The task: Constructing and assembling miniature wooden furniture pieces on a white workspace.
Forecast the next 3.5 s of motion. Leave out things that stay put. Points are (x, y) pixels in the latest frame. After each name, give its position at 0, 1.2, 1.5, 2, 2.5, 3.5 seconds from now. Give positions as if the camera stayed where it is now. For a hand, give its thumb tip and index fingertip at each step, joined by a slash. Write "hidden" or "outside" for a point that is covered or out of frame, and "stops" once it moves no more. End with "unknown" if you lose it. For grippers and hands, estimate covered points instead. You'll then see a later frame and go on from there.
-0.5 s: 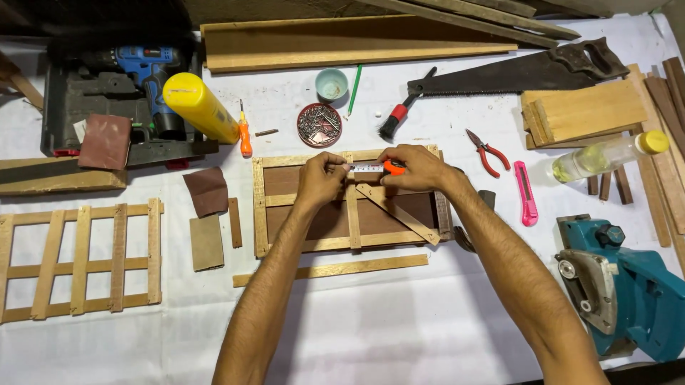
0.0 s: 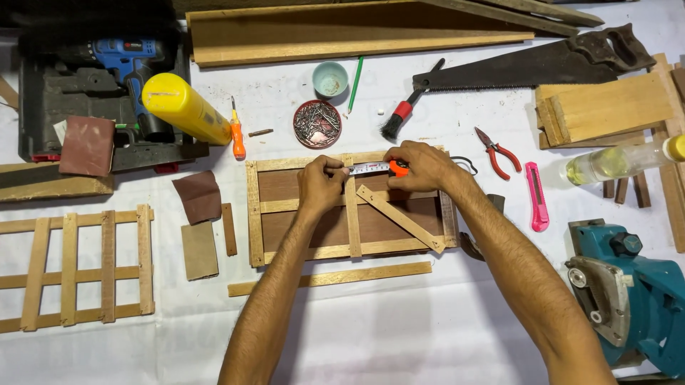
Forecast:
orange tape measure: (398, 167) (480, 206) (549, 228) (543, 241) (538, 254) (538, 254)
left hand: (345, 170)/(339, 168) (454, 188)/(453, 180) (514, 216)/(517, 205) (498, 213)/(502, 202) (371, 171)/(366, 149) (350, 147)/(331, 106)
right hand: (393, 186)/(390, 161) (457, 223)/(473, 199) (513, 226)/(549, 211) (514, 218)/(545, 200) (402, 189)/(424, 143) (376, 158)/(398, 101)

